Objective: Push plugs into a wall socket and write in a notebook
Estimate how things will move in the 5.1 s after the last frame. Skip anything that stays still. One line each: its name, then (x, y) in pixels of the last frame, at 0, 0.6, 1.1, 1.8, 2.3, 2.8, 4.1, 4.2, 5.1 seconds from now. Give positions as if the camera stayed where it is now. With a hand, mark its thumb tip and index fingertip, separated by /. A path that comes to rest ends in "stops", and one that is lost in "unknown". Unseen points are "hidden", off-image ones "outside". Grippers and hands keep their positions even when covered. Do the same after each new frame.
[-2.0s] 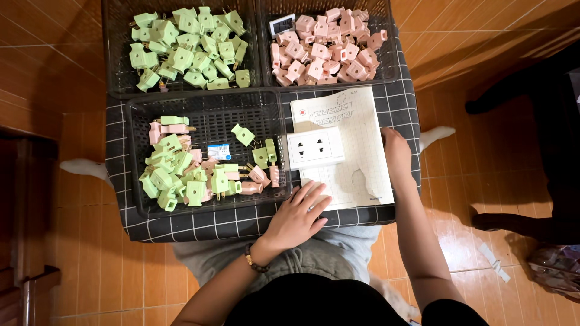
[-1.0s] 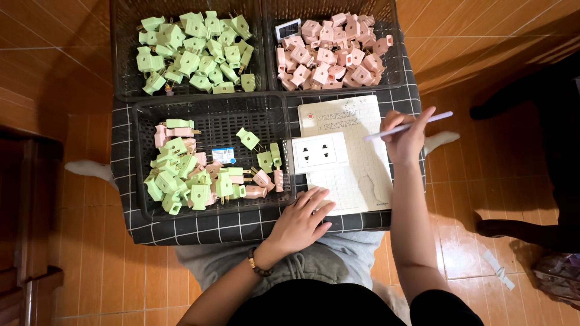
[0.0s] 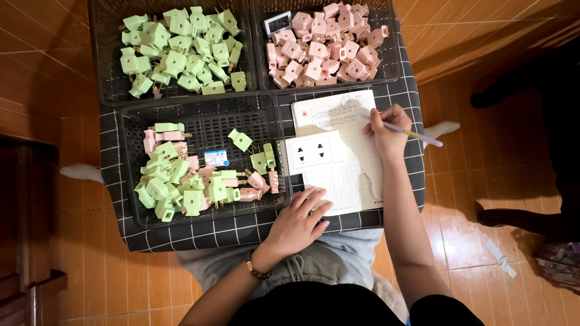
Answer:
purple pen: (402, 130) (399, 134) (396, 132) (413, 138) (384, 126) hidden hidden hidden hidden
light green plug: (258, 162) (258, 162) (258, 162) (258, 162) (258, 162) (261, 171) (299, 164) (297, 168) (290, 156)
left hand: (328, 220)/(331, 204) (328, 221)/(330, 204) (328, 220)/(330, 205) (327, 222)/(329, 206) (299, 221)/(305, 212) (259, 169)/(256, 159) (290, 190)/(282, 138) (288, 202)/(282, 149) (283, 163)/(272, 137)
right hand: (370, 109)/(373, 118) (372, 113)/(372, 121) (370, 111)/(372, 119) (380, 112)/(383, 119) (394, 129)/(379, 113) (345, 144)/(339, 129) (312, 179)/(316, 142) (312, 187)/(313, 150) (307, 163)/(308, 146)

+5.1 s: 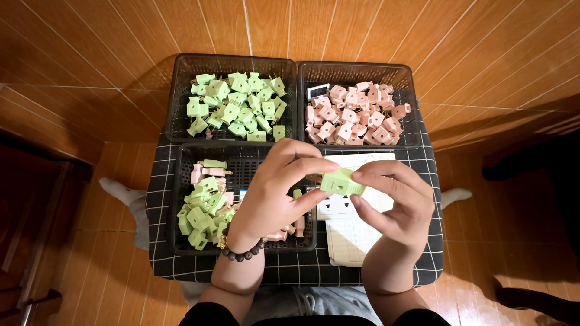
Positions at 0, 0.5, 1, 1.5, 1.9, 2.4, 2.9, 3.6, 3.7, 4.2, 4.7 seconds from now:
left hand: (332, 189)/(332, 166) (333, 194)/(338, 179) (345, 205)/(333, 172) (336, 199)/(335, 169) (333, 191)/(334, 177) (332, 185)/(345, 162) (335, 198)/(337, 158) (348, 201)/(352, 177) (346, 201)/(347, 175) (340, 200)/(346, 170) (329, 193)/(334, 163)
right hand: (352, 192)/(356, 177) (350, 189)/(349, 170) (346, 197)/(343, 175) (354, 191)/(361, 170) (356, 186)/(363, 177) (351, 193)/(369, 174) (363, 189)/(372, 173) (344, 181)/(335, 169) (340, 183)/(336, 167) (336, 189)/(342, 170) (349, 186)/(356, 162)

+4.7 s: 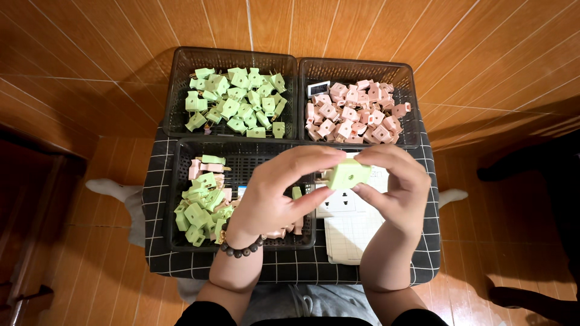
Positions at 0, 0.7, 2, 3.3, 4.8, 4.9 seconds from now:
light green plug: (347, 175) (345, 179) (342, 178) (337, 189) hidden (357, 188)
left hand: (333, 189)/(339, 159) (328, 178)/(340, 164) (331, 180)/(337, 166) (356, 211)/(356, 166) (357, 193)/(349, 187) (365, 195)/(359, 182)
right hand: (351, 183)/(359, 159) (347, 197)/(360, 181) (349, 183)/(360, 175) (339, 197)/(356, 169) (343, 215)/(351, 176) (342, 214)/(351, 175)

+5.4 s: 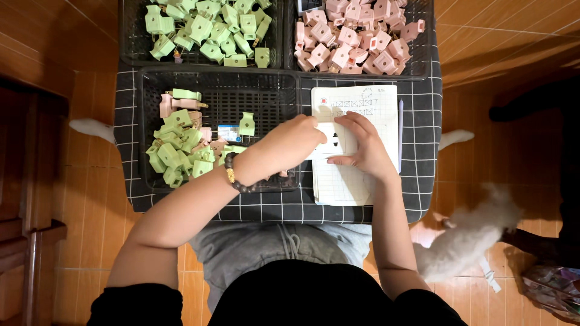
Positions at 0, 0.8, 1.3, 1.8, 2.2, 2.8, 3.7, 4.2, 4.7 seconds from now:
purple pen: (401, 134) (401, 134) (401, 134) (401, 141) (403, 140) (475, 120) (422, 140) (417, 137) (415, 128)
left hand: (310, 149)/(321, 147) (318, 135)/(319, 137) (293, 95)/(293, 78) (326, 241)/(340, 198) (339, 229)/(357, 209) (339, 229)/(355, 206) stops
right hand: (327, 163)/(337, 120) (327, 167)/(337, 124) (333, 168)/(343, 121) (399, 138)/(404, 139) (399, 146)/(407, 138) (461, 130)/(484, 102) (401, 108)/(404, 121) (392, 114)/(392, 121) (386, 105)/(387, 112)

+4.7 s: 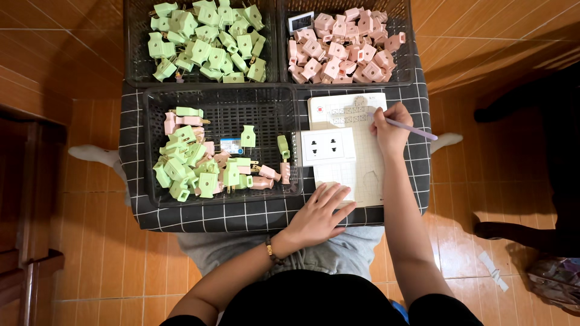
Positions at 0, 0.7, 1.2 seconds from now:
left hand: (343, 228)/(355, 204) (341, 250)/(357, 224) (292, 13)/(292, 19)

